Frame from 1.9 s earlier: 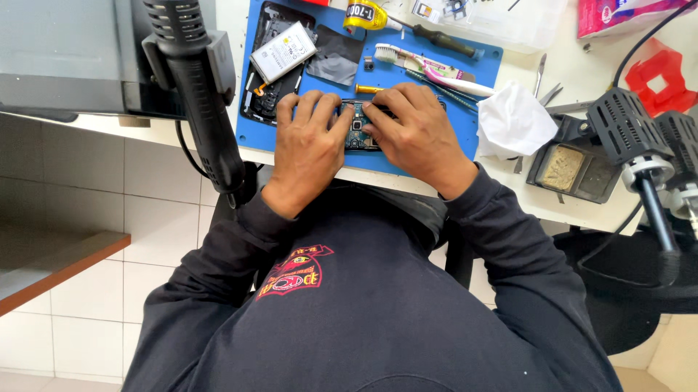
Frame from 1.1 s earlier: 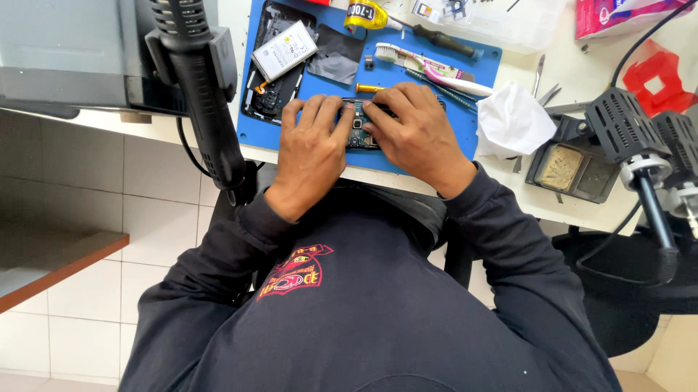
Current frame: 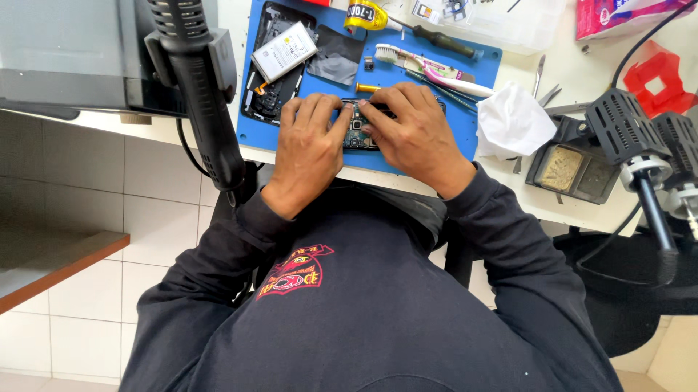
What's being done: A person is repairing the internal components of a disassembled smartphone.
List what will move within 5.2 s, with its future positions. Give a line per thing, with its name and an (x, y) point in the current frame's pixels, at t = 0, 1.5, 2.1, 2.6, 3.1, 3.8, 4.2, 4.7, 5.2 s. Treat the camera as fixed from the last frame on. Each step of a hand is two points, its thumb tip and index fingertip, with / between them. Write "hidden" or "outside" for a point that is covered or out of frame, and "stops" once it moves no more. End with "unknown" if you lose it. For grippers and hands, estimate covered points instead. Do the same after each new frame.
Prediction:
opened smartphone with exposed circuit board: (387, 124) (384, 124) (386, 123) (383, 124) (388, 125) (388, 124) (388, 124) (388, 119) (399, 99)
left hand: (330, 122)/(352, 109) (335, 121)/(350, 110) (334, 119)/(346, 110) (333, 121)/(350, 109) (343, 120)/(349, 108) (345, 120)/(347, 107) (348, 121)/(347, 107) (335, 107)/(329, 73) (373, 102)/(372, 60)
right hand: (363, 121)/(361, 104) (361, 115)/(354, 103) (368, 116)/(356, 104) (364, 113)/(356, 102) (362, 114)/(363, 104) (362, 115)/(365, 106) (362, 115)/(364, 107) (359, 137)/(363, 97) (374, 120)/(390, 57)

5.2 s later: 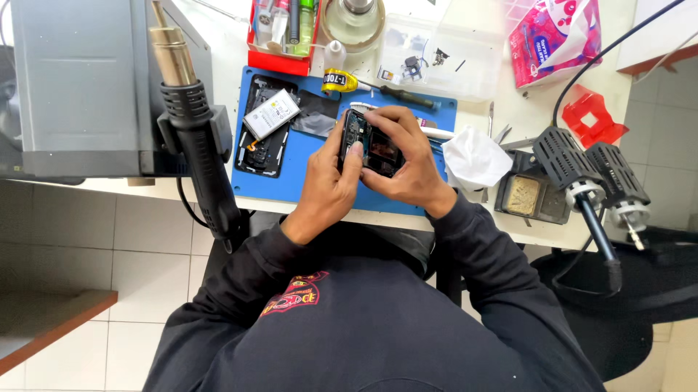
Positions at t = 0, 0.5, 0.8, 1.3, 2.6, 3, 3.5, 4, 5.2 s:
opened smartphone with exposed circuit board: (376, 146) (376, 142) (379, 141) (386, 137) (379, 139) (368, 140) (364, 161) (375, 170) (369, 163)
left hand: (354, 150)/(350, 115) (359, 141)/(353, 101) (373, 144)/(360, 98) (389, 152)/(367, 98) (374, 144)/(356, 96) (358, 140)/(351, 99) (334, 132)/(339, 141) (337, 139)/(327, 119) (320, 141)/(322, 118)
right hand: (356, 165)/(365, 113) (357, 163)/(365, 114) (364, 163)/(374, 115) (373, 166)/(383, 114) (365, 149)/(375, 104) (347, 158)/(357, 112) (342, 186)/(351, 130) (348, 190)/(353, 157) (345, 115)/(357, 117)

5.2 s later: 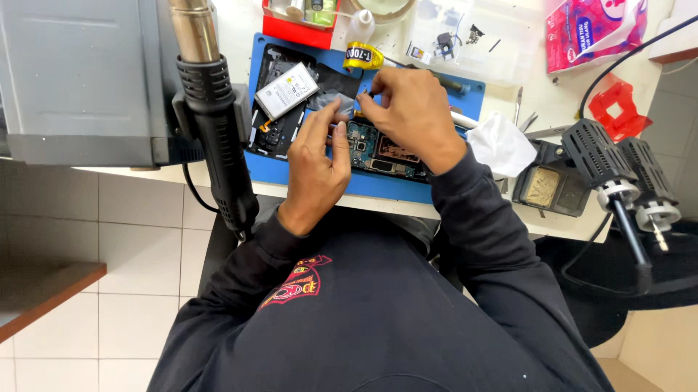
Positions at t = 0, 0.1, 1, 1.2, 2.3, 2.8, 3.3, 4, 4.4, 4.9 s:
opened smartphone with exposed circuit board: (388, 151) (387, 152) (391, 147) (391, 147) (389, 147) (390, 145) (389, 150) (402, 117) (407, 101) (407, 102)
small black camera module: (368, 96) (369, 104) (348, 149) (348, 149) (350, 157) (351, 156) hidden hidden hidden hidden
left hand: (339, 126)/(342, 101) (335, 125)/(334, 99) (329, 131)/(330, 108) (331, 131)/(331, 109) (334, 167)/(344, 157) (337, 167)/(346, 155) (335, 168)/(344, 153) (364, 119)/(355, 71) (368, 103)/(365, 65) (368, 101)/(366, 63)
right hand: (364, 97)/(376, 99) (368, 107)/(378, 110) (353, 156)/(350, 156) (353, 158)/(349, 157) (356, 158)/(351, 152) (357, 160)/(353, 151) (368, 176)/(373, 145) (387, 138)/(398, 102) (399, 118)/(405, 74) (395, 119)/(395, 81)

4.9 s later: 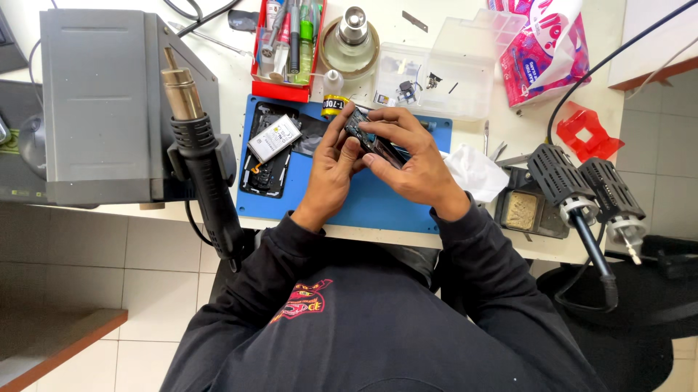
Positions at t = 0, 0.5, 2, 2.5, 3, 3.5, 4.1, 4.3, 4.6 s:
opened smartphone with exposed circuit board: (380, 140) (380, 140) (381, 148) (385, 148) (382, 151) (370, 167) (369, 186) stops
left hand: (349, 142)/(346, 112) (352, 138)/(349, 107) (347, 140)/(348, 115) (354, 145)/(356, 130) (349, 147)/(354, 143) (335, 160)/(337, 149) (338, 182)/(333, 170) stops
right hand: (364, 155)/(360, 124) (364, 153)/(360, 127) (365, 170)/(372, 102) (373, 171)/(385, 103) (370, 177)/(388, 108) (361, 196)/(374, 133) (363, 207)/(371, 168) stops

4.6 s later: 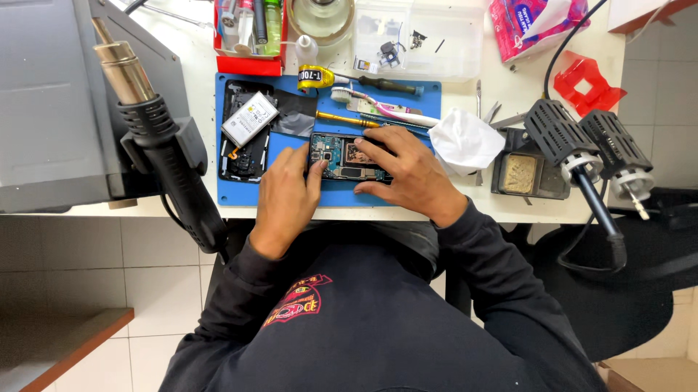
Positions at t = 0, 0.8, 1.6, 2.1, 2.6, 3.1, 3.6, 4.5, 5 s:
dark teal tweezers: (394, 122) (394, 122) (394, 122) (391, 126) (390, 126) hidden hidden (420, 122) (422, 108)
left hand: (323, 160)/(310, 147) (326, 157)/(307, 149) (335, 156)/(322, 147) (332, 153)/(322, 144) (328, 155)/(320, 144) (326, 146)/(324, 132) (352, 141)/(351, 122) (399, 142)/(399, 127) (367, 123)/(362, 100)
right hand: (352, 183)/(354, 142) (350, 180)/(353, 147) (396, 123)/(395, 118) (394, 130)/(391, 127) (382, 143)/(377, 139) (379, 115)/(391, 126) (375, 119)/(386, 124) (434, 117)/(436, 112) (399, 102)/(407, 89)

